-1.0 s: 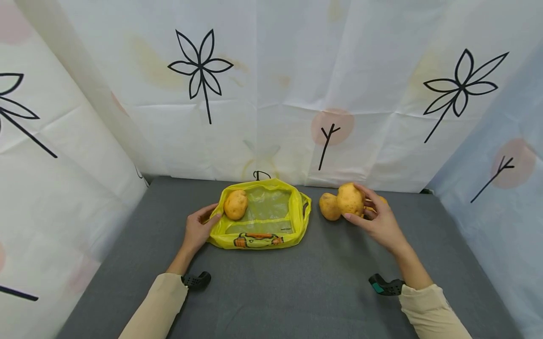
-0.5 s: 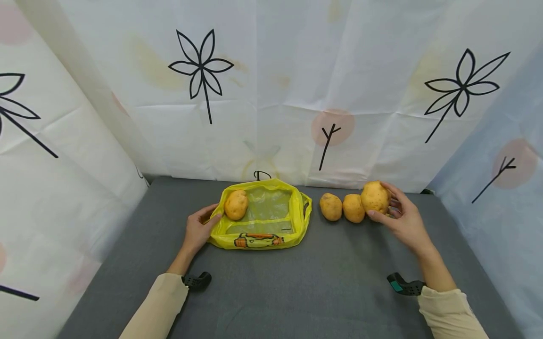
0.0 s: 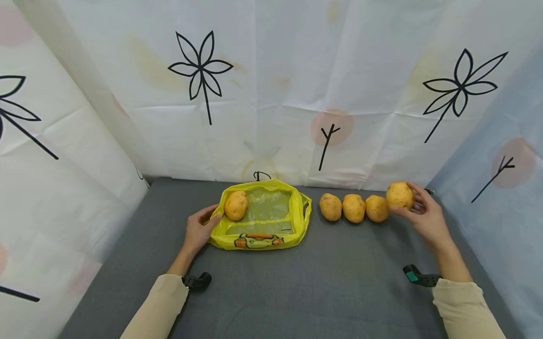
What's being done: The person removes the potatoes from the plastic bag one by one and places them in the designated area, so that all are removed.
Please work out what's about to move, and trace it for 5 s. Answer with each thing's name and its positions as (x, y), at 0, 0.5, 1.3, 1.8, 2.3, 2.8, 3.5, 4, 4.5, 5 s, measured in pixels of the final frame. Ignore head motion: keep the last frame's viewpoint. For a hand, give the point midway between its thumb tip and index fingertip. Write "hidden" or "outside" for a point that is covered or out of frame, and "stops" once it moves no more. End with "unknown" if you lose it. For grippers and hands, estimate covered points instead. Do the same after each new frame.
yellow potato: (400, 197) (407, 206) (402, 211) stops
right hand: (401, 192) (408, 198) (403, 205) (403, 204) (405, 202) (400, 193) (349, 190) (322, 191) (303, 195) (282, 197)

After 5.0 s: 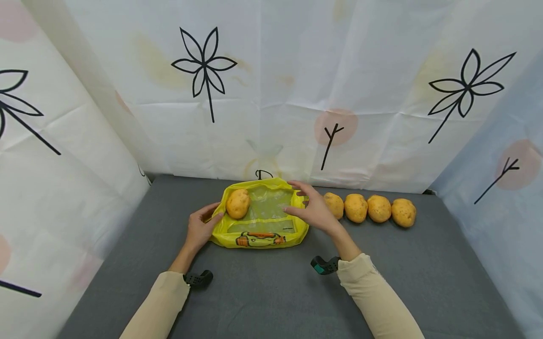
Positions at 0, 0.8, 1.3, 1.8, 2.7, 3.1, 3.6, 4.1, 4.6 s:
yellow potato: (238, 203) (238, 203) (238, 203) (238, 204) (244, 204) (250, 202) (261, 203) (276, 204) (296, 206)
right hand: (284, 196) (251, 200) (242, 201) (234, 200) (239, 202) (246, 201) (258, 202) (272, 205) (293, 205)

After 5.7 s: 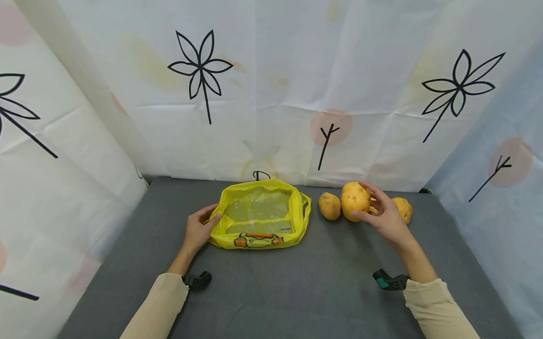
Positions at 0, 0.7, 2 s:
yellow potato: (356, 199) (393, 199) (430, 218)
right hand: (355, 197) (396, 195) (433, 210)

